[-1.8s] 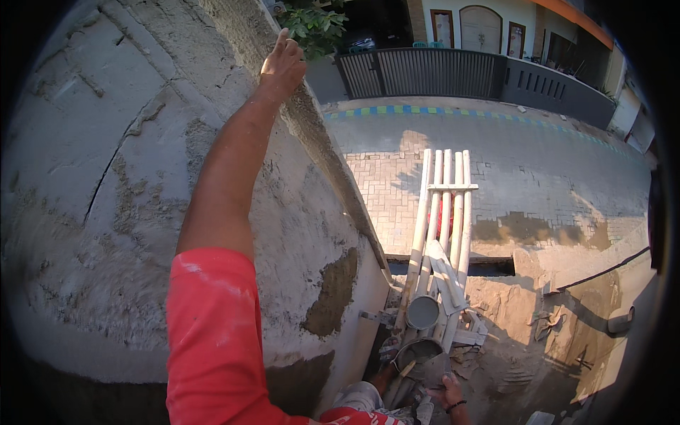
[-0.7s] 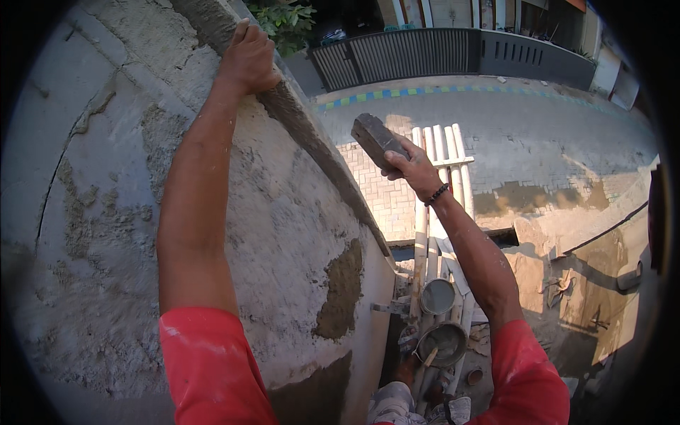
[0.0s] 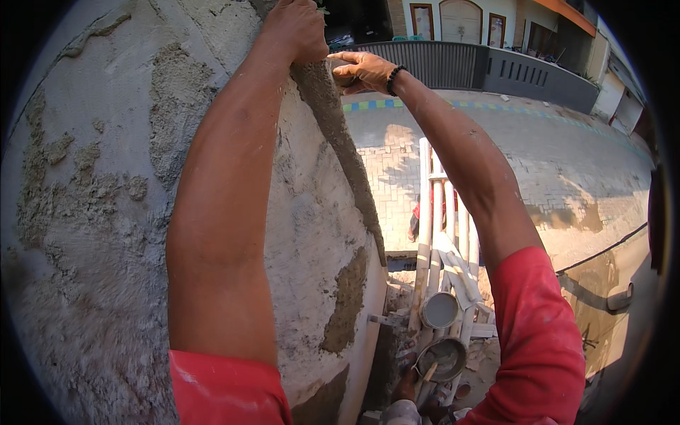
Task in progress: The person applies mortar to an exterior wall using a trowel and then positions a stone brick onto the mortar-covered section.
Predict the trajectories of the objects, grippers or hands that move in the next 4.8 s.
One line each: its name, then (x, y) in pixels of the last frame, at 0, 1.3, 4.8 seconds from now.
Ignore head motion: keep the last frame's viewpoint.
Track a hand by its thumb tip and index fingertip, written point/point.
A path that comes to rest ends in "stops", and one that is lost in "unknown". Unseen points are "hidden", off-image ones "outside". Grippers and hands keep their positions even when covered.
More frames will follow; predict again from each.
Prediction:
grey stone brick: (343, 72) outside (527, 340)
left hand: (313, 40)/(301, 26) (315, 42)/(309, 26) (291, 57)/(291, 45)
right hand: (332, 70)/(328, 60) outside (528, 356)/(534, 352)

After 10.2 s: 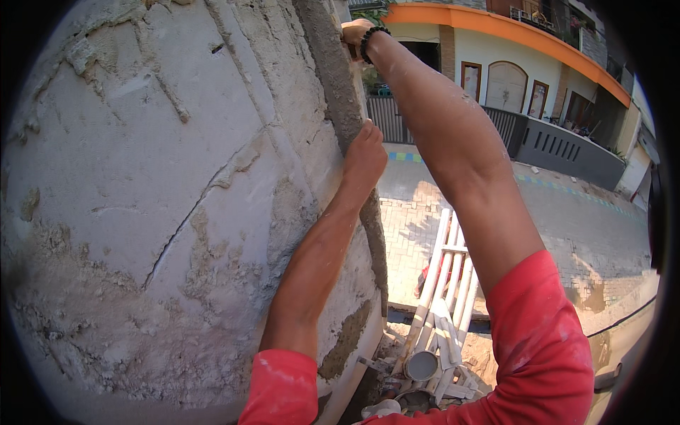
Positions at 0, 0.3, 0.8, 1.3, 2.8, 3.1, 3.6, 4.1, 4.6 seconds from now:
grey stone brick: (348, 45) (354, 51) (335, 43) (329, 36) (351, 45) (363, 37) stops
left hand: (374, 154)/(371, 149) (373, 154)/(370, 148) (380, 154)/(383, 137) (393, 151)/(397, 130) (374, 155)/(378, 144) (363, 157)/(364, 155) (412, 267)/(417, 236) (332, 7)/outside outside
right hand: (336, 42)/(343, 49) (330, 42)/(331, 43) (325, 38)/(333, 41) (327, 39)/(331, 38) (328, 30)/(320, 31) (430, 141)/(421, 136) (465, 367)/(463, 364) (478, 374)/(476, 369) outside

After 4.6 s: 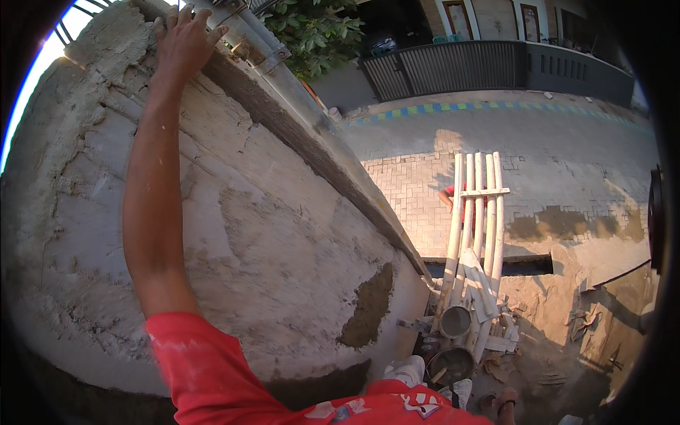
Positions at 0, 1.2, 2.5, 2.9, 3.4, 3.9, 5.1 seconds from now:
left hand: (224, 25)/(208, 9) (222, 258)/(188, 252) (380, 342)/(371, 326) (426, 402)/(422, 397) (442, 393)/(438, 388) (451, 385)/(448, 381) (442, 374)/(441, 367)
right hand: (493, 399)/(499, 397) (507, 421)/(507, 418) outside (444, 387)/(447, 388) (449, 385)/(450, 386) (459, 367)/(462, 369) (464, 378)/(465, 376)

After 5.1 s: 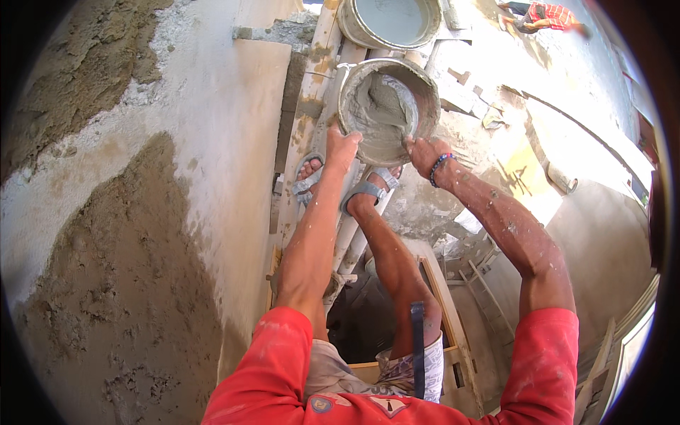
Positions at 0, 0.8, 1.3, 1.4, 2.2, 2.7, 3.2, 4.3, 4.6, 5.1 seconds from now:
wooden-handled trowel: (401, 127) (453, 208) (520, 350) (528, 367) outside hidden hidden outside outside hidden
mortar bucket with wire handle: (388, 110) (463, 167) (586, 255) (597, 287) (554, 296) (264, 357) (229, 348) outside outside outside
left hand: (361, 135)/(354, 116) (365, 212)/(356, 148) (373, 334)/(351, 200) (382, 363)/(358, 236) (313, 361)/(246, 243) (232, 361)/(183, 296) (230, 366)/(202, 330) outside outside/(194, 399) (220, 408)/(183, 366)
right hand: (417, 150)/(416, 146) (436, 231)/(440, 191) (473, 313)/(481, 253) (478, 329)/(487, 270) (480, 387)/(501, 335) unknown

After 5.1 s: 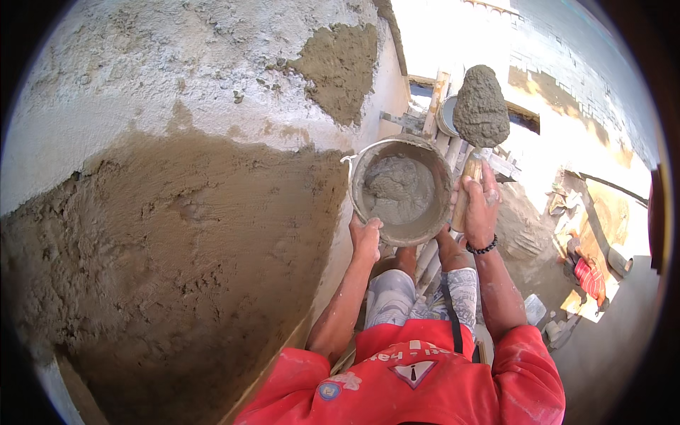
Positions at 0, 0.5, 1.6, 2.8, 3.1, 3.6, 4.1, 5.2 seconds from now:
wooden-handled trowel: (477, 143) (270, 96) (444, 204) (280, 54) (419, 107) (467, 165) (449, 204) (483, 103)
mortar bucket with wire handle: (402, 191) (373, 216) (444, 172) (378, 193) (388, 195) (444, 166) (456, 177) (403, 154)
left hand: (378, 221)/(370, 204) (357, 244)/(344, 234) (410, 198)/(407, 171) (362, 229)/(352, 214) (370, 227)/(359, 211) (410, 194)/(406, 165) (420, 194)/(418, 168) (380, 186)/(370, 170)
right hand: (466, 179)/(472, 158) (277, 165)/(286, 121) (458, 224)/(451, 211) (295, 104)/(310, 67) (426, 165)/(428, 131) (478, 195)/(477, 183) (460, 224)/(454, 213) (485, 145)/(482, 122)

